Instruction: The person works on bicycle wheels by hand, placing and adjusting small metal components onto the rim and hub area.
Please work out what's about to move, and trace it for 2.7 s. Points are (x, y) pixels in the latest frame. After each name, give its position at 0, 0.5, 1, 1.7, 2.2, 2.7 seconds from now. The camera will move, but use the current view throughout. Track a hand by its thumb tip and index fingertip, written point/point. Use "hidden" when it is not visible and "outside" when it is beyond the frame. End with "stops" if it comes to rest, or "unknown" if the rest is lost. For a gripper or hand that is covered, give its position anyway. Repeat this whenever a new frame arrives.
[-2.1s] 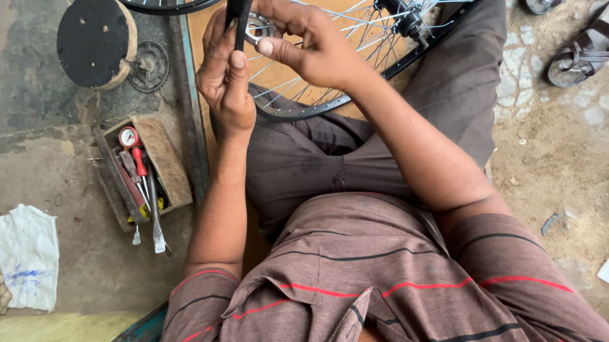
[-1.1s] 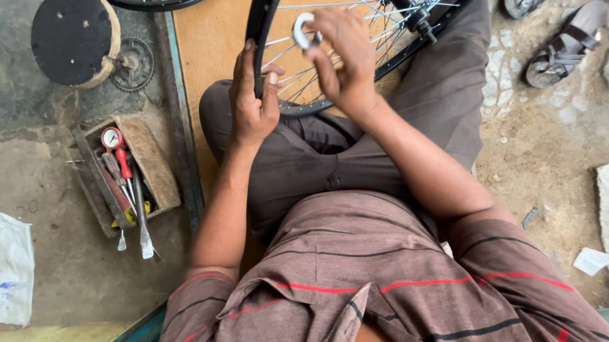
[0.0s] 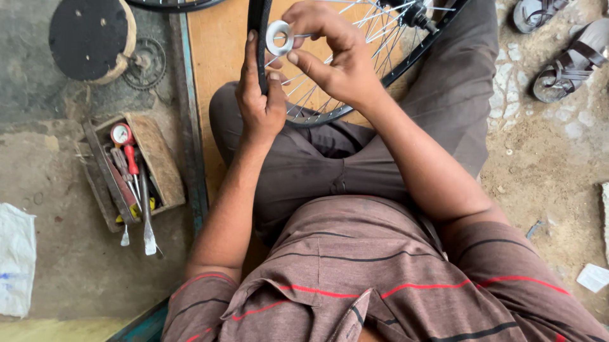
right hand: (281, 50)/(275, 12) (290, 44)/(285, 20) (287, 55)/(283, 29) (280, 50)/(278, 20) (283, 68)/(283, 35) (272, 49)/(289, 23)

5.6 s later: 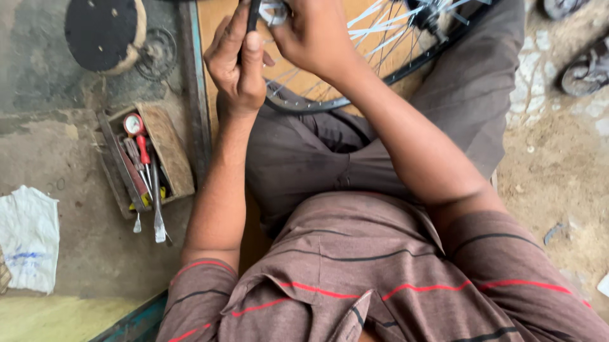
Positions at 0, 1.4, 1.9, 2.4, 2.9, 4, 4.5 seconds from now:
black-rimmed spoked bicycle wheel: (385, 28) (385, 34) (384, 30) (390, 31) (378, 27) (306, 91) (309, 84)
round silver spoke wrench: hidden (265, 17) (273, 10) (277, 27) (266, 16) hidden (322, 56)
left hand: (255, 36)/outside (249, 40)/(246, 6) (253, 45)/(249, 11) (261, 51)/(256, 16) (250, 54)/(245, 20) (261, 92)/(252, 64) (269, 93)/(260, 65)

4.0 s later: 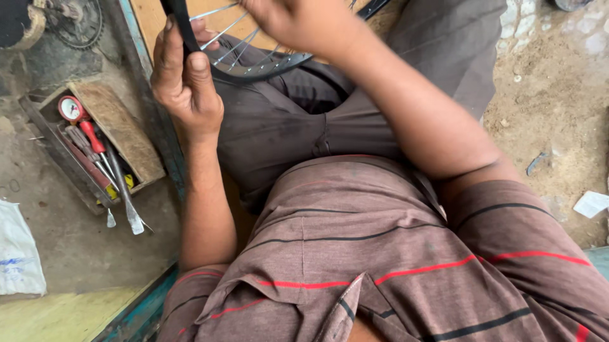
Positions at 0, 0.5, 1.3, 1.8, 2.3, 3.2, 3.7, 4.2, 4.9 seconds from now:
black-rimmed spoked bicycle wheel: (257, 48) (258, 37) outside outside outside outside outside outside outside
round silver spoke wrench: hidden outside (210, 13) (220, 13) (226, 13) (262, 34) hidden hidden (272, 33)
left hand: (198, 56)/(174, 18) (208, 57)/(185, 18) (210, 58)/(186, 17) (207, 52)/(190, 8) (209, 51)/(191, 7) (244, 68)/(230, 28) (323, 106)/(318, 83) (313, 93)/(309, 68) (256, 74)/(244, 36)

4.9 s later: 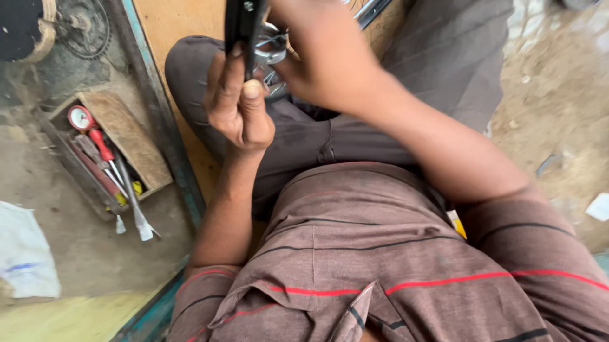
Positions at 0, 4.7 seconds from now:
black-rimmed spoked bicycle wheel: (357, 11) outside
left hand: (254, 84)/(242, 49) (209, 28)/outside

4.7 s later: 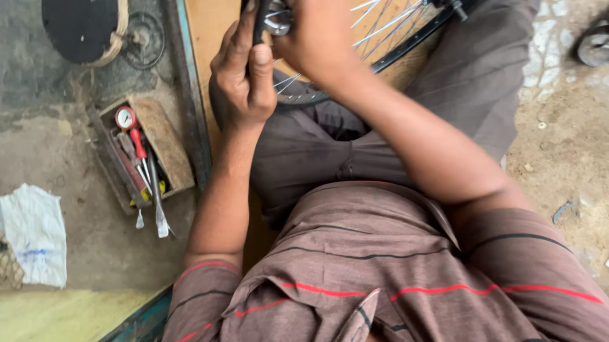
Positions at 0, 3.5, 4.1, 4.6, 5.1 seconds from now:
black-rimmed spoked bicycle wheel: (376, 24) (313, 77) (306, 56) (384, 6) (398, 2)
round silver spoke wrench: hidden hidden hidden (263, 3) (283, 4)
left hand: (256, 42)/outside (261, 46)/(235, 8) (254, 35)/outside (254, 37)/outside (263, 43)/outside

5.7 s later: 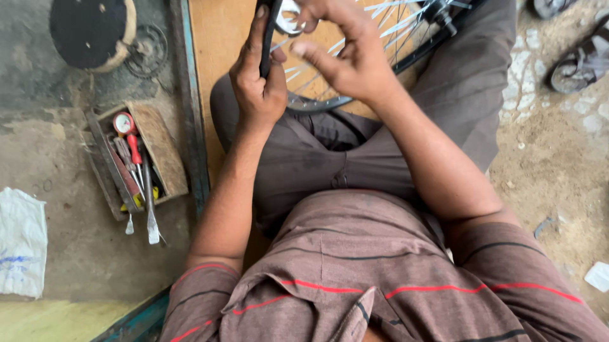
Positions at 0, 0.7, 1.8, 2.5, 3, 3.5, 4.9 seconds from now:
black-rimmed spoked bicycle wheel: (400, 27) (382, 22) outside outside outside outside outside
round silver spoke wrench: (289, 17) (275, 5) (335, 6) (350, 20) (331, 5) (364, 16) (348, 14)
left hand: (269, 54)/(260, 9) (268, 59)/(245, 5) (294, 48)/outside (329, 46)/(332, 5) (312, 34)/outside (336, 50)/(333, 6) (330, 54)/(326, 13)
right hand: (292, 42)/(302, 24) (275, 29)/(283, 5) (325, 4)/outside (348, 42)/(340, 5) (323, 35)/outside (371, 38)/outside (350, 38)/(331, 21)

